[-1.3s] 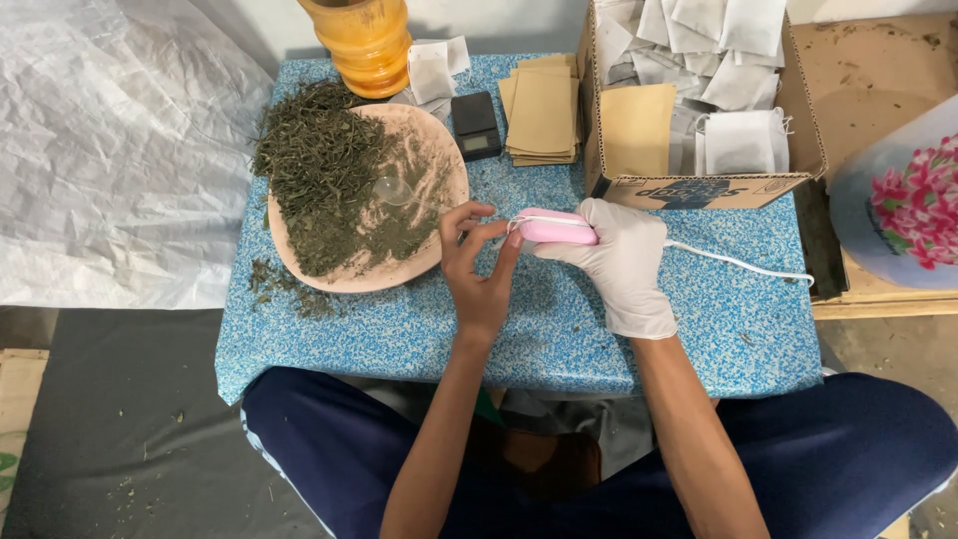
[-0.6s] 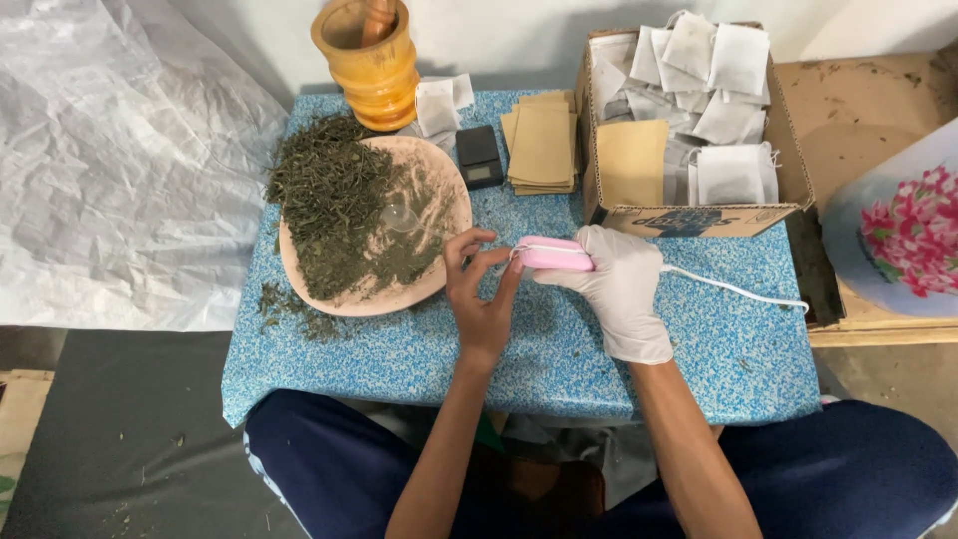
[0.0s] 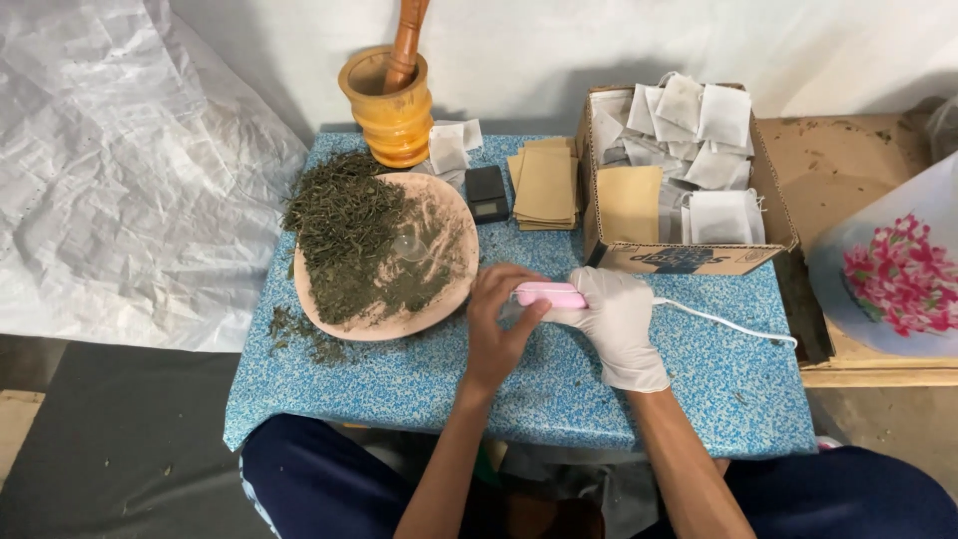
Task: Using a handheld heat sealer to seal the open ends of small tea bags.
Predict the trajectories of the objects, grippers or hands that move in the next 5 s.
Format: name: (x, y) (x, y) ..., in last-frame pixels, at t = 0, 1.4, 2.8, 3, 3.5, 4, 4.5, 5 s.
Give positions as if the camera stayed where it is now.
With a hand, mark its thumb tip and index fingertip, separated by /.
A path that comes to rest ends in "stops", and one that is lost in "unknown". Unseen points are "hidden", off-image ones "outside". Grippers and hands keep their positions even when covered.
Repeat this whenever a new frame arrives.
white tea bag with string: (518, 305) (523, 306) (541, 307) (542, 305) (541, 304) (542, 303) (540, 298) (532, 292)
left hand: (549, 297)/(545, 289) (551, 295)/(549, 285) (536, 294)/(532, 306) (536, 291)/(532, 302) (535, 290)/(531, 302) (535, 288)/(529, 301) (532, 285)/(527, 301) (525, 284)/(521, 295)
right hand: (546, 292)/(577, 299) (543, 307)/(575, 294) (590, 280)/(593, 288) (590, 279)/(593, 287) (585, 279)/(591, 286) (592, 275)/(593, 289) (592, 269)/(595, 286) (606, 264)/(594, 287)

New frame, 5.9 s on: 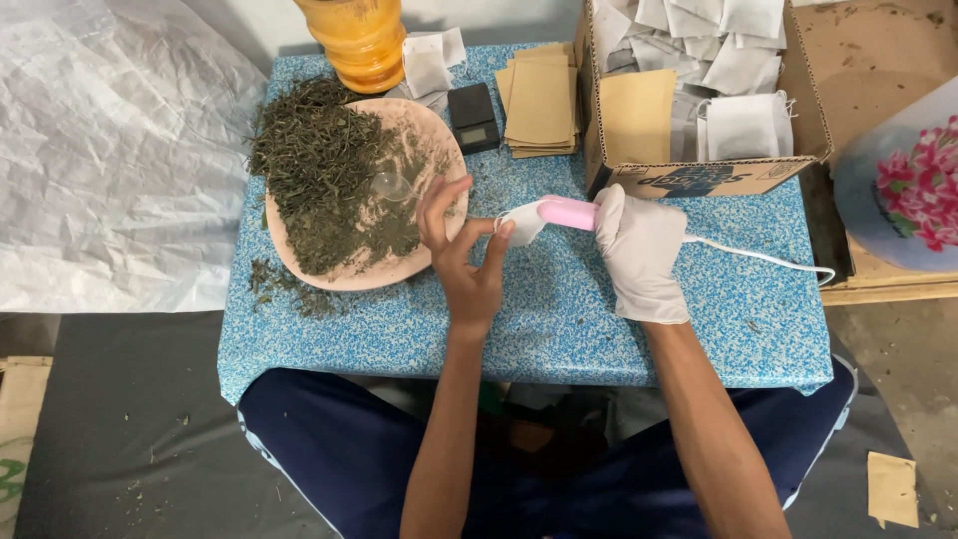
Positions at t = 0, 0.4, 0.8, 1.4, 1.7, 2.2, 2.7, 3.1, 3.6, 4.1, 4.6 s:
white tea bag with string: (522, 225) (519, 221) (518, 220) (516, 222) (517, 222) (492, 207) (520, 229) (525, 240) stops
left hand: (509, 220)/(505, 234) (504, 218)/(500, 233) (504, 217)/(498, 234) (501, 216)/(499, 230) (503, 217)/(499, 232) (477, 214)/(479, 228) (506, 220)/(507, 230) (518, 223)/(519, 233) (521, 224)/(521, 232) (524, 228)/(522, 237) (522, 231)/(519, 223)
right hand: (619, 187)/(602, 220) (619, 187)/(606, 220) (617, 188)/(604, 218) (620, 188)/(600, 219) (618, 190)/(597, 219) (636, 186)/(608, 215) (539, 246)/(580, 215) (533, 247)/(572, 220) (535, 246)/(571, 223) (534, 243)/(568, 224) (541, 241)/(573, 227)

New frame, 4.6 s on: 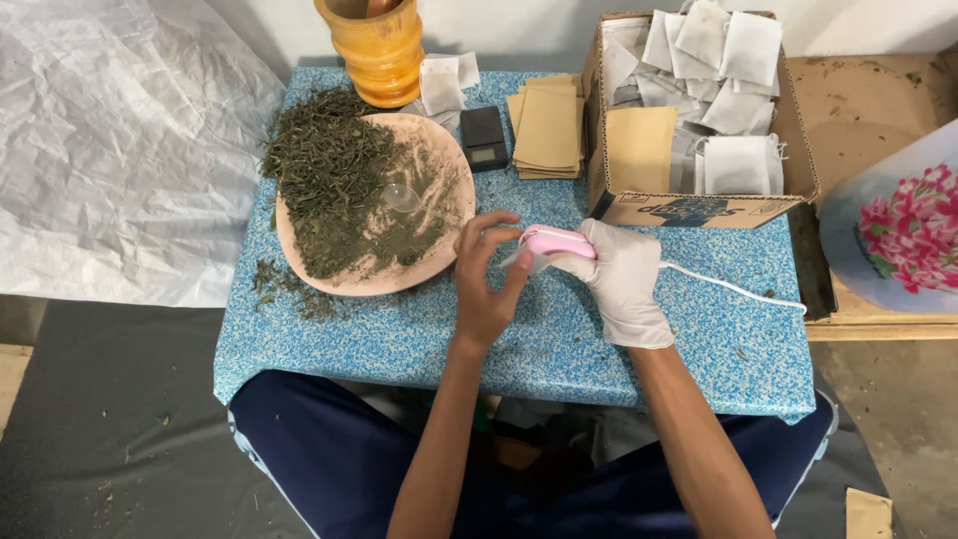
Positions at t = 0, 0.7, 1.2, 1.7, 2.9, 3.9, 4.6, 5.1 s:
left hand: (530, 248)/(527, 241) (542, 254)/(540, 246) (544, 252)/(541, 247) (529, 255)/(535, 246) (534, 247)/(530, 263) stops
right hand: (545, 259)/(576, 248) (563, 240)/(578, 257) (563, 244)/(580, 249) (582, 236)/(584, 245) (584, 233)/(590, 238) (596, 224)/(589, 243) (588, 228)/(594, 240) (605, 221)/(592, 244)

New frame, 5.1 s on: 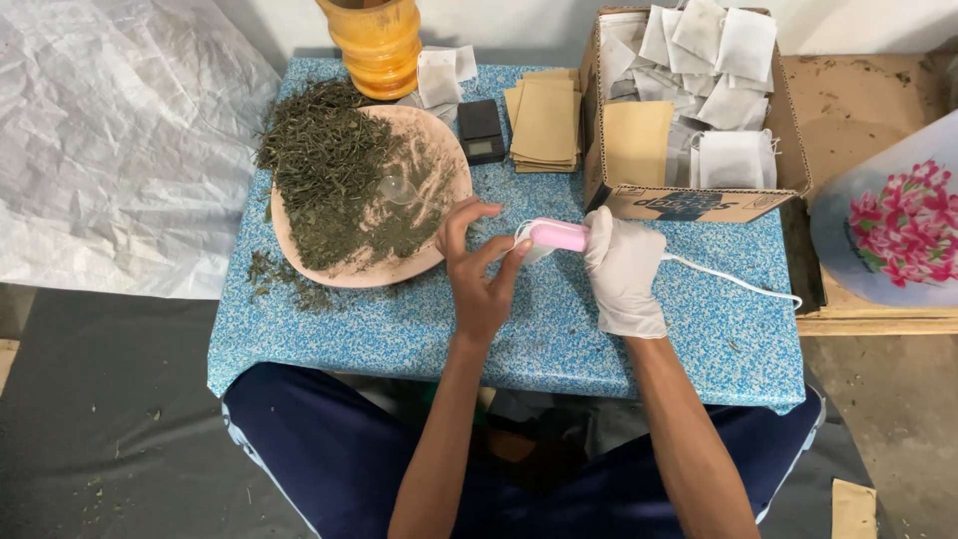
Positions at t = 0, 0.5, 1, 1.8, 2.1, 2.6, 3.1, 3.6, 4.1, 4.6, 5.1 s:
pink handheld heat sealer: (567, 235) (572, 231) (574, 230) (585, 228) (584, 221) (572, 224) (572, 222) (567, 227) stops
white tea bag with string: (534, 247) (525, 239) (521, 237) (516, 236) (512, 245) (509, 243) (531, 228) (530, 235) (534, 236) (532, 235) (529, 242)
left hand: (528, 237)/(521, 252) (515, 235)/(514, 245) (511, 231)/(507, 245) (499, 236)/(505, 252) (494, 232)/(500, 241) (498, 230)/(497, 244) (534, 214)/(532, 215) (526, 216)/(527, 231) (521, 216)/(527, 236) (524, 218)/(531, 230) (526, 224)/(529, 233)
right hand: (602, 214)/(588, 237) (601, 213)/(593, 234) (606, 209)/(596, 234) (622, 205)/(592, 235) (567, 224)/(591, 230) (536, 248)/(580, 221) (543, 244)/(578, 215) (541, 239)/(577, 236) (543, 240)/(582, 233) (538, 245)/(579, 232) (534, 248)/(578, 237)

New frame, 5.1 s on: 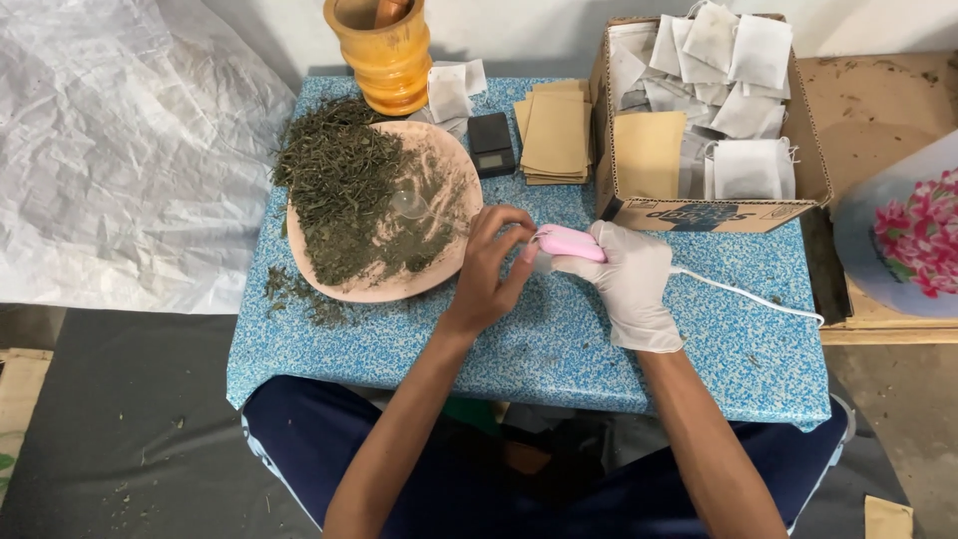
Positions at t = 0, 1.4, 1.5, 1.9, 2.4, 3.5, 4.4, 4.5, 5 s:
white tea bag with string: (539, 259) (527, 261) (537, 258) (546, 256) (543, 252) (530, 240) (524, 236) stops
left hand: (535, 241)/(539, 249) (561, 259)/(554, 248) (556, 256)/(551, 251) (551, 245)/(535, 258) (545, 241)/(530, 254) (527, 229)/(512, 246) (516, 222)/(504, 240) (516, 220)/(502, 240) (507, 218)/(498, 239)
right hand: (545, 263)/(589, 251) (565, 247)/(591, 257) (578, 243)/(600, 256) (574, 243)/(600, 254) stops

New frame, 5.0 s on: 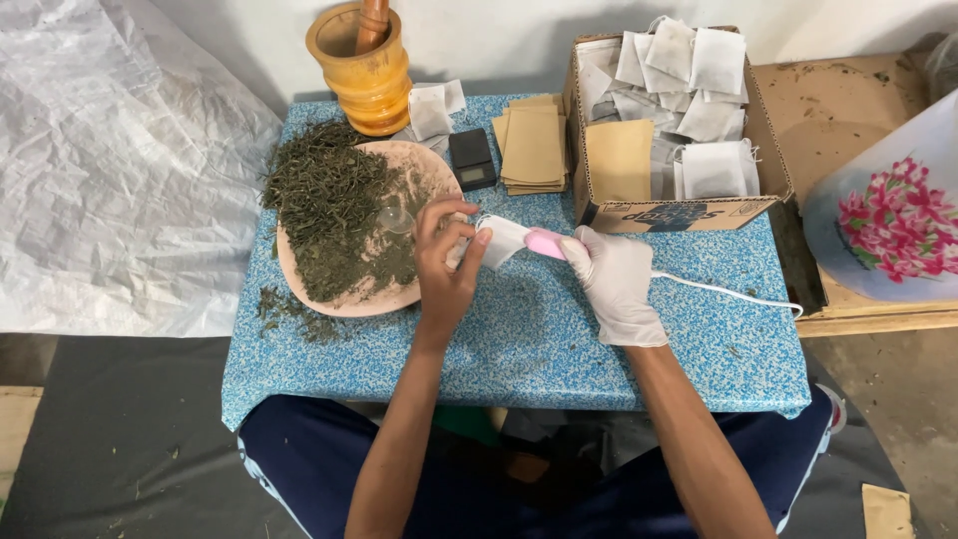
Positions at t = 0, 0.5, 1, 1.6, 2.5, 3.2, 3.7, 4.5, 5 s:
pink handheld heat sealer: (551, 246) (571, 233) (564, 237) (568, 236) (559, 238) (558, 243) (559, 245) (549, 253) (543, 254)
white tea bag with string: (500, 241) (493, 239) (502, 238) (502, 229) (516, 243) (520, 261) (521, 259) (505, 264) (505, 265)
left hand: (489, 227)/(481, 247) (473, 221)/(480, 248) (484, 224)/(487, 238) (487, 222)/(490, 229) (509, 236)/(508, 245) (516, 245)/(518, 246) (516, 245)/(519, 248) (530, 258)/(536, 241) (535, 259)/(539, 241)
right hand: (555, 242)/(583, 261) (546, 257)/(583, 234) (542, 260)/(575, 235) (542, 261)/(576, 236) (536, 264)/(568, 238) (532, 267)/(565, 245) (537, 262)/(568, 247) (528, 274)/(561, 256) (553, 249)/(580, 262)

